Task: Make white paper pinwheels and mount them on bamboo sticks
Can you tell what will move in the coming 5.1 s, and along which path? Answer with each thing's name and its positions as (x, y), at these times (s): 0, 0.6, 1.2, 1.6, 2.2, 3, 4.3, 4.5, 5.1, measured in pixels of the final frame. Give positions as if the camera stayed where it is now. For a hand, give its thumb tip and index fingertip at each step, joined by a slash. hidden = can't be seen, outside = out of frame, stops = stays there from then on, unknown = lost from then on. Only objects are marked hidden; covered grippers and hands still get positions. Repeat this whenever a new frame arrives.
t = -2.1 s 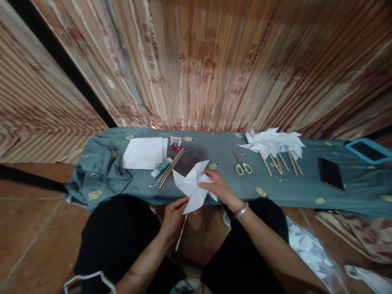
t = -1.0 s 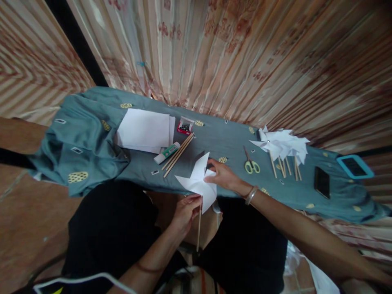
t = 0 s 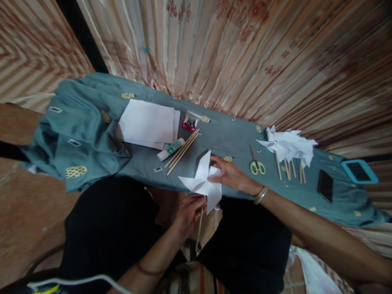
left hand: (209, 198)/(205, 198) (210, 198)/(206, 198) (211, 197)/(208, 201) (210, 195)/(208, 202) (208, 194)/(207, 203) (212, 196)/(209, 198) (213, 210)/(212, 212) (213, 210)/(212, 218) (213, 204)/(211, 224)

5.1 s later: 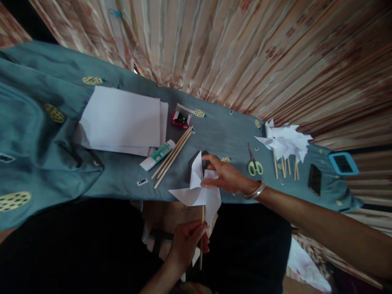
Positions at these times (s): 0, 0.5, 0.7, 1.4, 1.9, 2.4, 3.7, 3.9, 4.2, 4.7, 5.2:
white paper pinwheel on a bamboo stick: (199, 188) (199, 189) (201, 188) (213, 174) (251, 116) (250, 115) (253, 144) (247, 143) (247, 134) (249, 138) (249, 142)
left hand: (212, 223)/(210, 243) (209, 221)/(209, 242) (209, 224)/(209, 236) (226, 223)/(218, 219) (251, 180)/(242, 178) (247, 176)/(240, 165) (234, 179)/(233, 176) (231, 176)/(228, 176) (228, 172)/(229, 168) (230, 174)/(229, 173) (229, 176)/(226, 177)
right hand: (203, 185)/(199, 161) (201, 184)/(199, 162) (203, 187)/(198, 163) (247, 166)/(241, 153) (259, 179)/(239, 173) (232, 187)/(225, 192) (288, 167)/(283, 150) (285, 169)/(274, 151) (261, 196)/(245, 179) (284, 176)/(271, 160) (297, 170)/(287, 161)

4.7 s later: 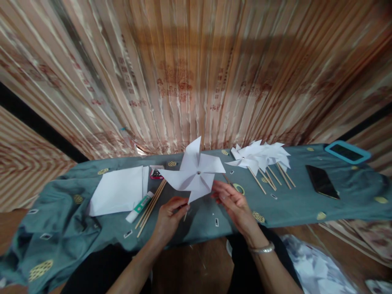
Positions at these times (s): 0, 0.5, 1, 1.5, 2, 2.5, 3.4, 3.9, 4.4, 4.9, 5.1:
white paper pinwheel on a bamboo stick: (197, 173) (200, 175) (196, 173) (201, 177) (199, 177) (201, 177) (202, 178) (203, 179) (195, 178) (197, 177) (203, 181)
right hand: (219, 194)/(214, 184) (235, 185)/(232, 180) (200, 215)/(198, 204) (227, 187)/(227, 176) (208, 204)/(206, 191) (231, 190)/(230, 182) (225, 190)/(224, 180) (218, 195)/(217, 185) (197, 218)/(195, 205) (234, 197)/(230, 193) (232, 192)/(236, 178)

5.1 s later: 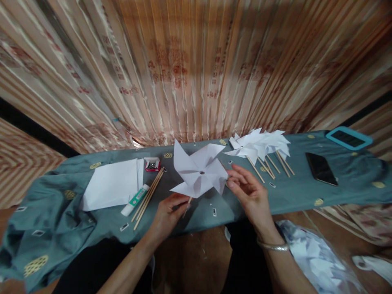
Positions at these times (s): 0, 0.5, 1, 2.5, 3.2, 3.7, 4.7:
white paper pinwheel on a bamboo stick: (200, 172) (194, 169) (197, 170) (199, 171) (195, 169) (189, 164) (240, 143)
left hand: (189, 204)/(193, 202) (185, 200)/(189, 199) (188, 203)/(192, 200) (190, 205)/(194, 202) (187, 202)/(191, 202) (186, 202)/(191, 198) (180, 207)/(185, 199)
right hand: (230, 183)/(234, 167) (184, 225)/(183, 213) (214, 190)/(217, 178) (216, 190)/(222, 170) (189, 220)/(186, 205) (192, 213)/(194, 217) (250, 179)/(251, 183)

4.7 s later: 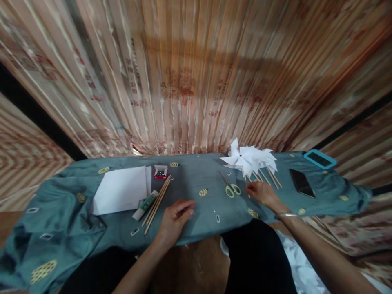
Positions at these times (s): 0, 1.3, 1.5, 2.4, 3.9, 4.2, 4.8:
left hand: (193, 210)/(196, 204) (136, 208)/(141, 202) (109, 198)/(110, 188) (93, 191)/(94, 183) (84, 194)/(85, 186) stops
right hand: (248, 189)/(248, 193) (173, 200)/(169, 198) (148, 197)/(147, 198) (132, 193)/(134, 199) (128, 208)/(127, 190) (128, 210)/(127, 191) (129, 193)/(129, 197)

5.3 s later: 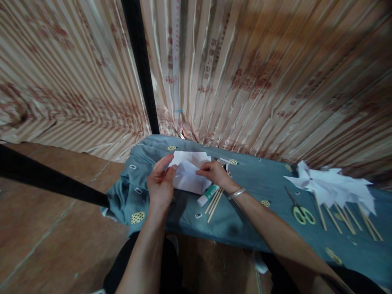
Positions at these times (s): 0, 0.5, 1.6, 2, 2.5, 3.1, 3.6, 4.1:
square white paper sheet: (189, 173) (197, 164) (277, 215) (271, 211) (265, 205) stops
left hand: (176, 164)/(174, 157) (183, 166)/(180, 156) (263, 230)/(266, 228) (255, 218)/(255, 204) (268, 241)/(275, 224) (268, 245)/(269, 221) stops
right hand: (194, 172)/(199, 175) (214, 159)/(213, 164) (290, 242)/(281, 234) (280, 217)/(272, 212) (274, 205)/(271, 197) stops

